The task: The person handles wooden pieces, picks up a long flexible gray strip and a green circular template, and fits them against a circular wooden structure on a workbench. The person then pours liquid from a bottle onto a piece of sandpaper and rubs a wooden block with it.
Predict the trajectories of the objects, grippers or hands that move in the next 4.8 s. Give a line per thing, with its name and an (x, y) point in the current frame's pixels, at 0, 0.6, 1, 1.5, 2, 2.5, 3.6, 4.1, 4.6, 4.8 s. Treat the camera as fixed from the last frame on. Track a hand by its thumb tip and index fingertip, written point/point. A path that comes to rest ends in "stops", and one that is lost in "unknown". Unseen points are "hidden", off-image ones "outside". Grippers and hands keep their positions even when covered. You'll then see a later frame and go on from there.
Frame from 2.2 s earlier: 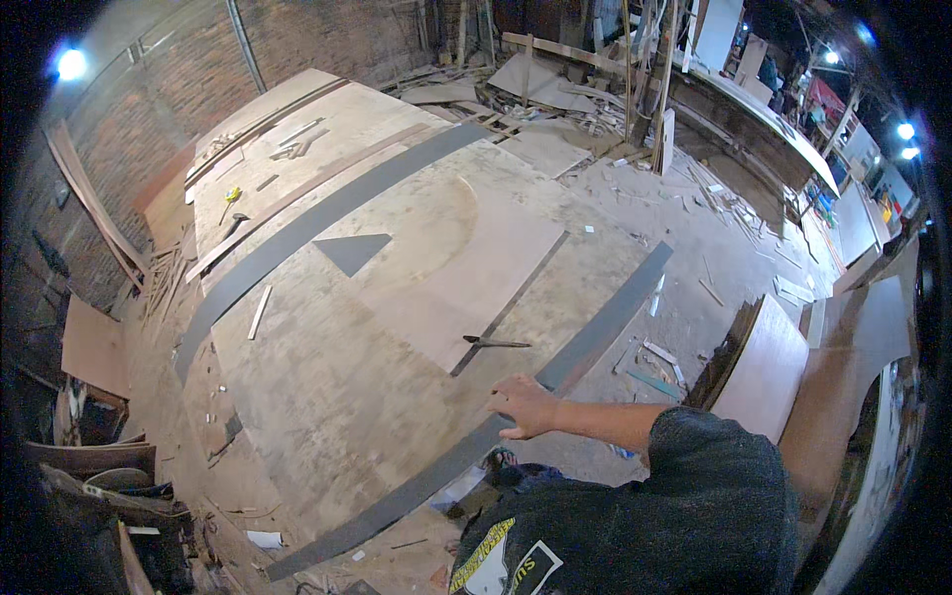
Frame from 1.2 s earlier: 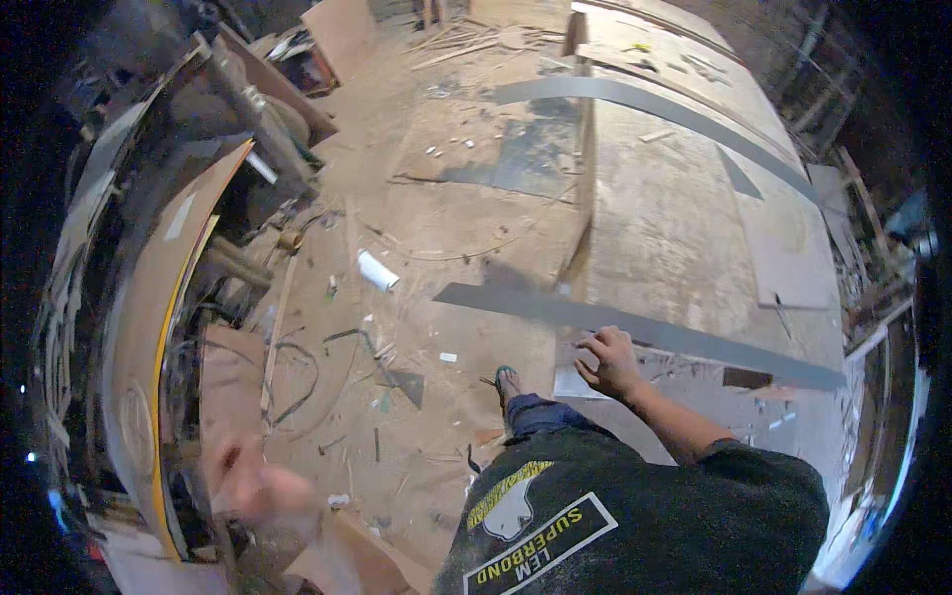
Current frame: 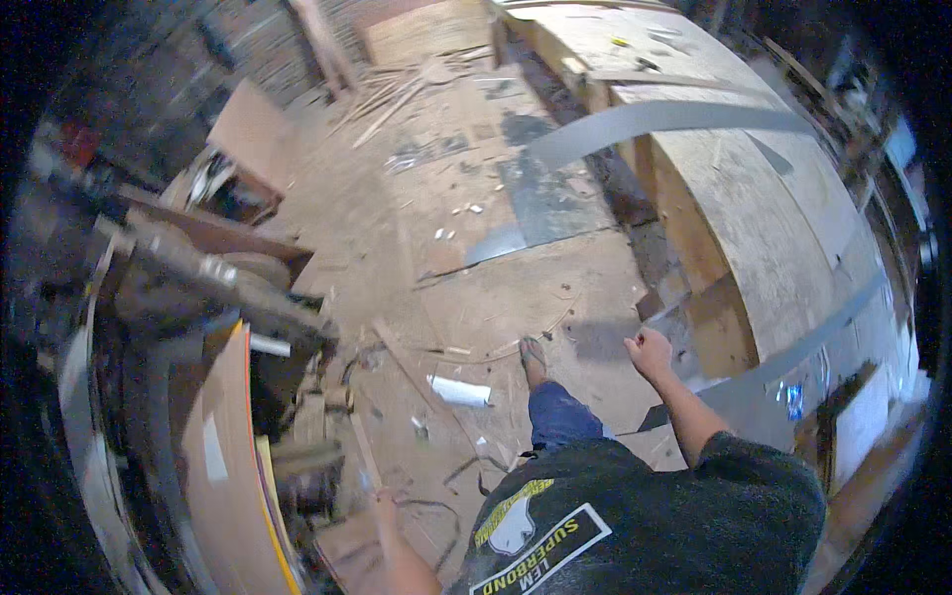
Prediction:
wide gray laminate strip: (684, 115) (706, 160) (654, 119) (600, 107) (464, 89) (466, 158) (472, 37) outside (258, 71) (249, 82)
left hand: (384, 487)/(387, 486) (427, 322)/(427, 330) (489, 208)/(492, 212) (513, 114)/(527, 121) (428, 75)/(442, 72) (385, 176)/(394, 171) (396, 252)/(400, 257) (330, 134)/(326, 140) (290, 69)/(291, 69) (281, 81)/(282, 79)
right hand: (630, 342)/(642, 345) (624, 151)/(626, 164) (560, 100)/(561, 101) (482, 81)/(471, 91) (678, 124)/(653, 116) (563, 46)/(550, 53) outside (361, 9)/outside (293, 52)/(292, 53) (278, 65)/(279, 68)

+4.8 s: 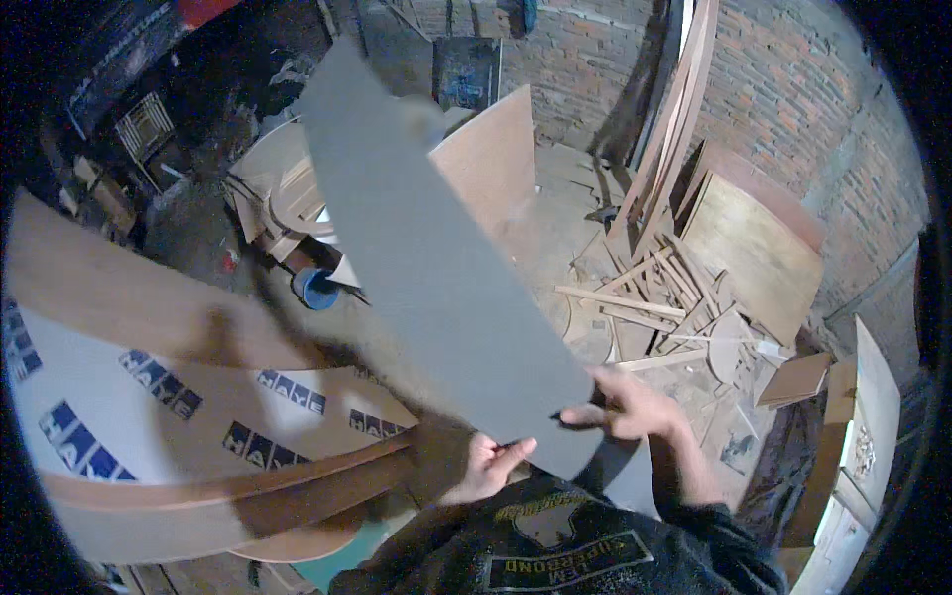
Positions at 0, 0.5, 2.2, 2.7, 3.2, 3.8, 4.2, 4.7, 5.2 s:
wide gray laminate strip: (454, 297) (358, 216) (311, 185) (319, 172) (319, 172) (319, 172) (319, 172) (319, 172) hidden
plastic Aqua bottle of amber glue: (428, 118) (428, 118) (428, 118) (428, 118) (445, 122) (365, 89) (331, 217) (371, 372) (365, 431)
left hand: (531, 446)/(537, 426) (303, 235)/(286, 221) (328, 396)/(330, 409) (470, 389)/(470, 407) (454, 381)/(450, 389) (419, 319)/(405, 336) (391, 263)/(319, 270) (401, 356)/(373, 396) (387, 407)/(385, 453)
right hand: (566, 420)/(564, 383) (520, 224)/(527, 250) (340, 188)/(342, 187) (379, 137)/(387, 134) (439, 122)/(441, 118) (374, 85)/(367, 79) (350, 202)/(333, 195) (344, 340)/(334, 340) (322, 420)/(313, 416)

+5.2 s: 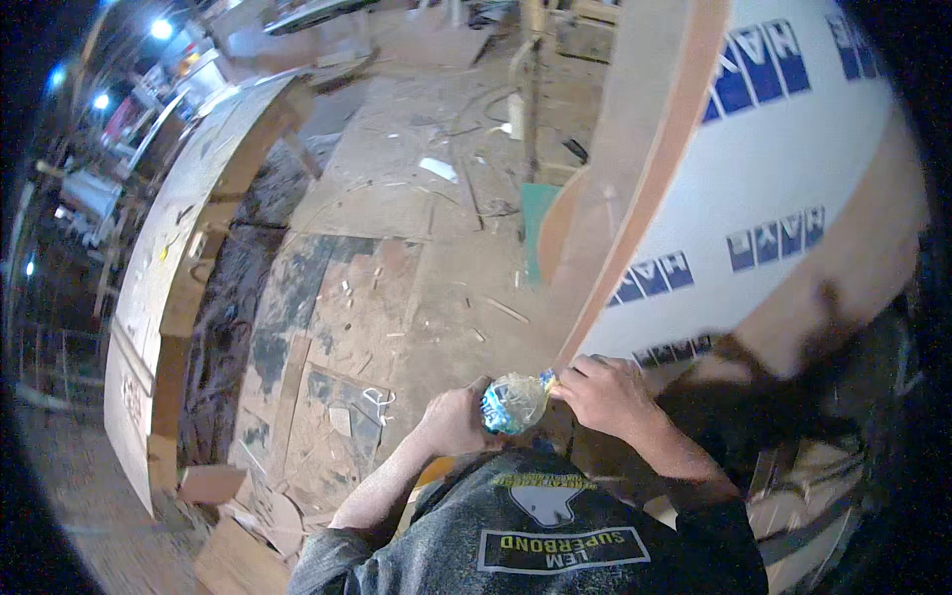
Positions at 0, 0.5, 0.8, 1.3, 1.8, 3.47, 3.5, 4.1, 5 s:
plastic Aqua bottle of amber glue: (510, 406) (336, 297) (279, 245) (285, 165) (293, 93) (352, 12) (353, 10) (345, 12) (371, 4)
left hand: (506, 439)/(491, 390) (359, 340)/(364, 297) (307, 284)/(312, 254) (301, 192)/(299, 184) (307, 115)/(298, 117) (370, 28)/(372, 20) (371, 28)/(372, 19) (358, 20)/(356, 15) (377, 12)/(376, 8)
right hand: (560, 390)/(574, 385) (426, 295)/(432, 291) (337, 223)/(333, 216) (317, 154)/(319, 151) (323, 79)/(324, 75) (369, 2)/(370, 2) outside outside (383, 5)/(387, 9)

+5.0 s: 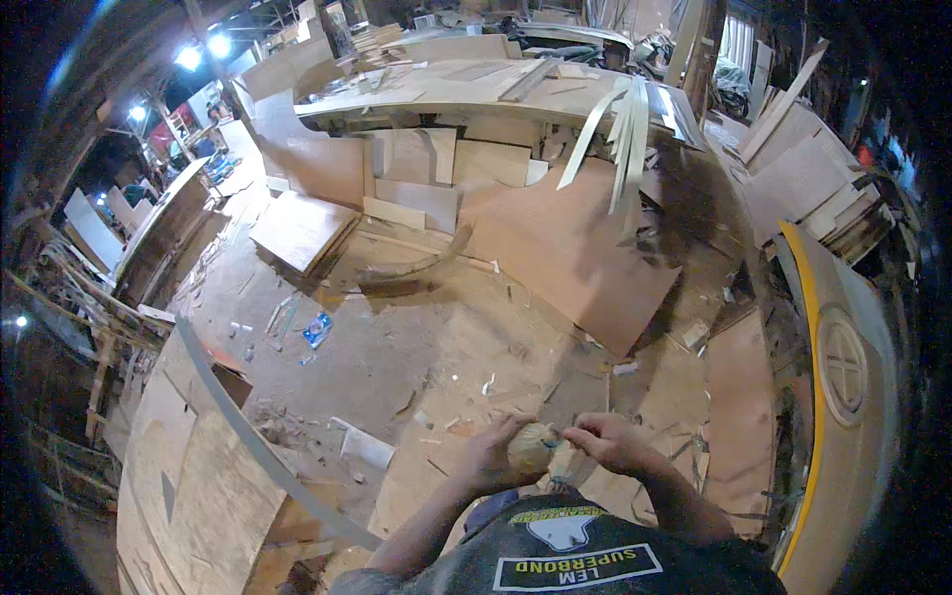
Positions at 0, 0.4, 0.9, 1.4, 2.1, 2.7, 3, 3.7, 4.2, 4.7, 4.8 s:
plastic Aqua bottle of amber glue: (531, 449) (512, 440) (502, 427) (541, 443) (590, 420) (530, 392) (488, 383) (346, 315) (306, 335) (201, 450) (194, 460)
left hand: (540, 469)/(536, 421) (516, 462)/(527, 417) (490, 457)/(525, 416) (527, 463)/(561, 443) (579, 452)/(611, 412) (514, 422)/(539, 377) (484, 408)/(504, 363) (316, 297)/(318, 292) (295, 325)/(267, 331) (189, 437)/(172, 468) (183, 449)/(172, 477)
right hand: (569, 436)/(573, 443) (548, 433)/(548, 422) (533, 434)/(540, 422) (562, 464)/(573, 451) (635, 405)/(641, 409) (590, 369)/(593, 367) (594, 355)/(599, 353) (659, 260)/(656, 259) (536, 247)/(538, 246) (356, 212)/(344, 240) (329, 228)/(310, 261)

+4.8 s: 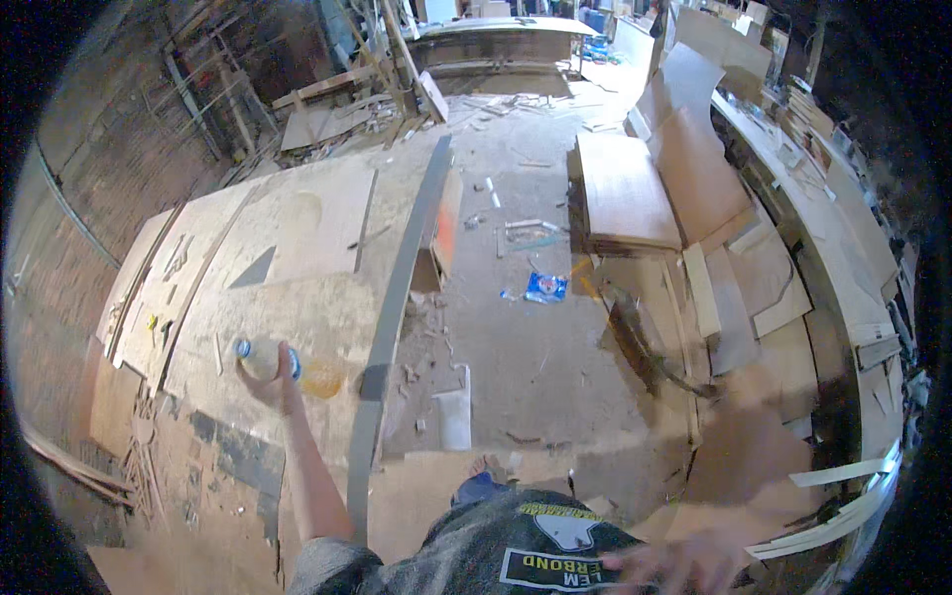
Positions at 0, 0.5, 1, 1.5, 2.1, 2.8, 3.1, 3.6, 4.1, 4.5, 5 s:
plastic Aqua bottle of amber glue: (283, 363) (262, 346) (277, 287) (368, 136) (458, 93) (474, 96) (478, 96) (500, 82) (510, 64) (545, 40) (585, 29)
left hand: (280, 345)/(241, 350) (265, 327)/(231, 340) (289, 270)/(265, 287) (382, 131)/(358, 138) (467, 94)/(451, 90) (473, 127)/(462, 131) (486, 96)/(476, 96) (507, 81)/(498, 83) (514, 65)/(508, 66) (550, 41)/(547, 41) (588, 30)/(587, 29)
right hand: outside (617, 445)/(621, 450) (639, 296)/(645, 295) (574, 230)/(584, 232) (598, 210)/(602, 214) (572, 136)/(573, 140) (562, 133)/(563, 137) (582, 80)/(585, 83) (576, 82)/(578, 86) (588, 81)/(588, 84) (615, 56)/(615, 58)

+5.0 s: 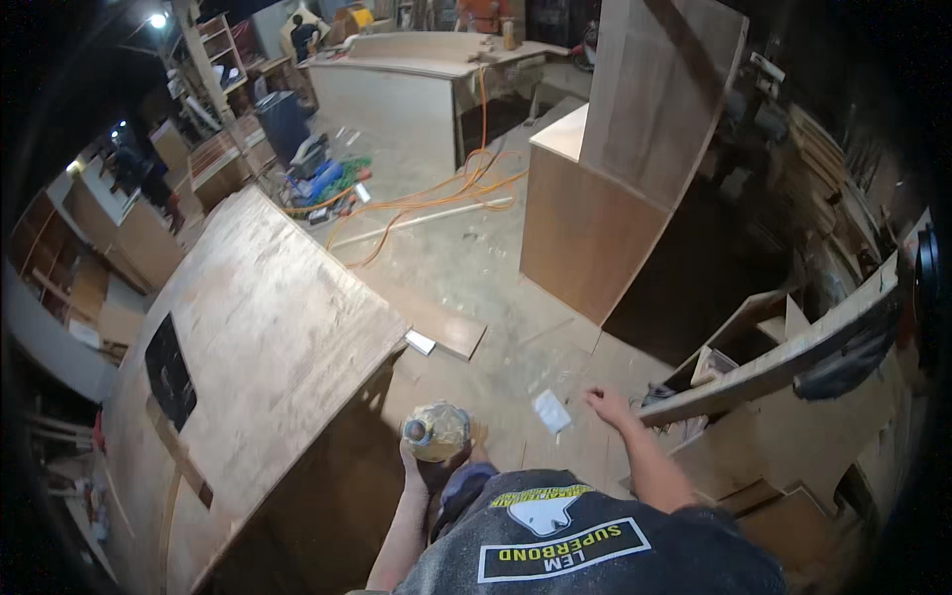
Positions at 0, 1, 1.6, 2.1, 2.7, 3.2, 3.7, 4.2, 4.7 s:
plastic Aqua bottle of amber glue: (437, 434) (361, 197) (377, 152) (399, 132) (457, 110) (480, 105) (480, 137) (555, 191) (629, 307)
reddish-brown sandpaper piece: hidden (608, 120) (608, 120) (610, 121) (554, 105) (499, 105) (458, 177) (467, 262) (455, 322)
left hand: (473, 451)/(445, 417) (372, 194)/(354, 193) (387, 151)/(375, 147) (414, 136)/(401, 130) (459, 116)/(464, 110) (473, 109)/(488, 105) (461, 141)/(481, 146) (537, 197)/(566, 199) (600, 303)/(641, 323)
right hand: (588, 399)/(589, 399) (504, 202)/(507, 206) (497, 159)/(498, 164) (594, 112)/(617, 121) (555, 100)/(563, 105) (489, 96)/(500, 104) (444, 168)/(449, 177) (450, 253)/(453, 258) (454, 312)/(453, 316)

